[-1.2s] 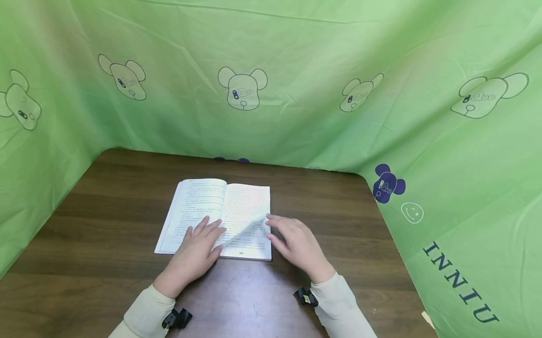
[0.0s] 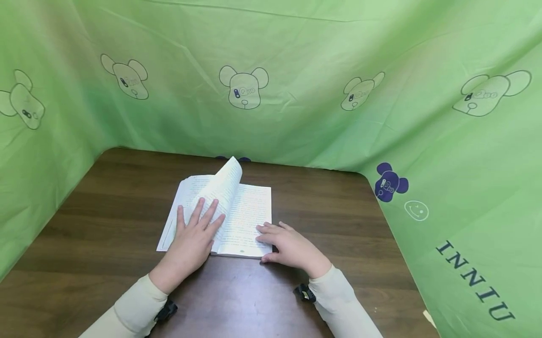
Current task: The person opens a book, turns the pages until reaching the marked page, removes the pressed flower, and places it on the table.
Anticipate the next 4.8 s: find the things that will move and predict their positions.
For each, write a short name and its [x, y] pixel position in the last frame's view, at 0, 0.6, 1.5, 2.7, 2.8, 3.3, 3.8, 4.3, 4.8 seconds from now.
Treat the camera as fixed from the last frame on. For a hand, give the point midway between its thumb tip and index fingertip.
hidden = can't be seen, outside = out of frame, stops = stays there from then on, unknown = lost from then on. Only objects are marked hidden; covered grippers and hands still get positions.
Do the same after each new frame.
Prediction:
left hand: [232, 228] [229, 234] [245, 249] [238, 217] [239, 218] [234, 225] [230, 231] [238, 237] [246, 244]
right hand: [274, 250] [279, 248] [275, 234] [273, 240] [273, 242] [273, 248] [277, 249] [277, 241] [276, 234]

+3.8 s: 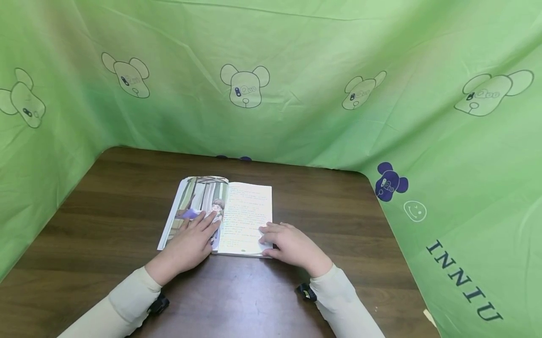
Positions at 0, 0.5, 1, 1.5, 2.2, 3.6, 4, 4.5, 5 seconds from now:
left hand: [231, 230] [238, 236] [246, 243] [240, 223] [237, 219] [230, 231] stops
right hand: [277, 249] [278, 241] [276, 234] [285, 222] [283, 225] [270, 227] [266, 232] [263, 236] [262, 237]

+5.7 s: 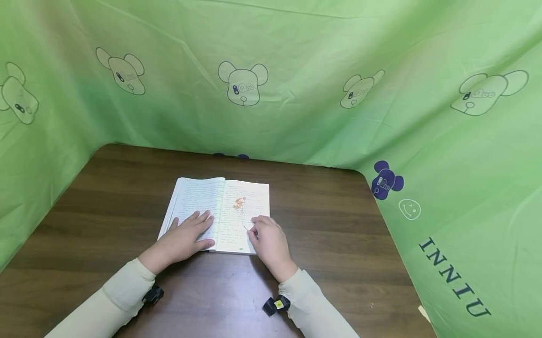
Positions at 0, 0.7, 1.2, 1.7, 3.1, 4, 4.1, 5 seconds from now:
pressed orange flower sprig: [240, 209] [234, 210] [244, 201] [259, 196] [286, 202] stops
right hand: [265, 233] [267, 230] [274, 222] [289, 217] [312, 221] [310, 223] [310, 222] [301, 215]

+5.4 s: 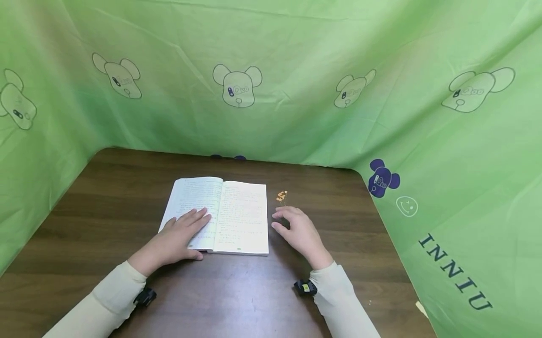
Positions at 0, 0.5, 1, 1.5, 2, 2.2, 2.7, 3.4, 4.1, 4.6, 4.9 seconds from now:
paperback book with colorful cover: [218, 216] [218, 216] [218, 216] [219, 216] [219, 216] [219, 216] [220, 214] [224, 213] [239, 218] stops
left hand: [222, 236] [218, 232] [214, 227] [214, 228] [210, 218] [203, 215] [190, 204] [204, 197] [248, 205] [269, 211] [274, 220]
right hand: [287, 220] [276, 222] [275, 222] [276, 224] [277, 222] [278, 222] [279, 221] [282, 205] [283, 194] stops

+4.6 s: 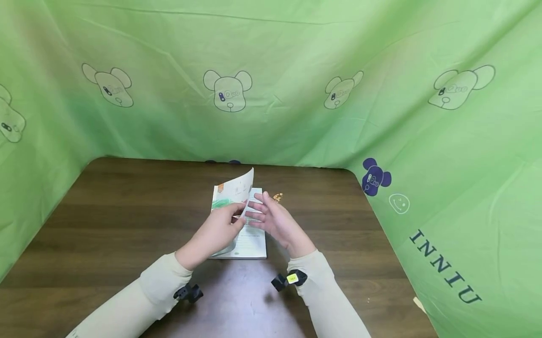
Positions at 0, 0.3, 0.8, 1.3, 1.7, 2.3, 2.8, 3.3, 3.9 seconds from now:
left hand: [261, 212] [266, 220] [277, 228] [267, 239] [256, 239] [252, 243] [253, 245] stops
right hand: [272, 194] [273, 193] [273, 196] [273, 204] [274, 209] [277, 214] stops

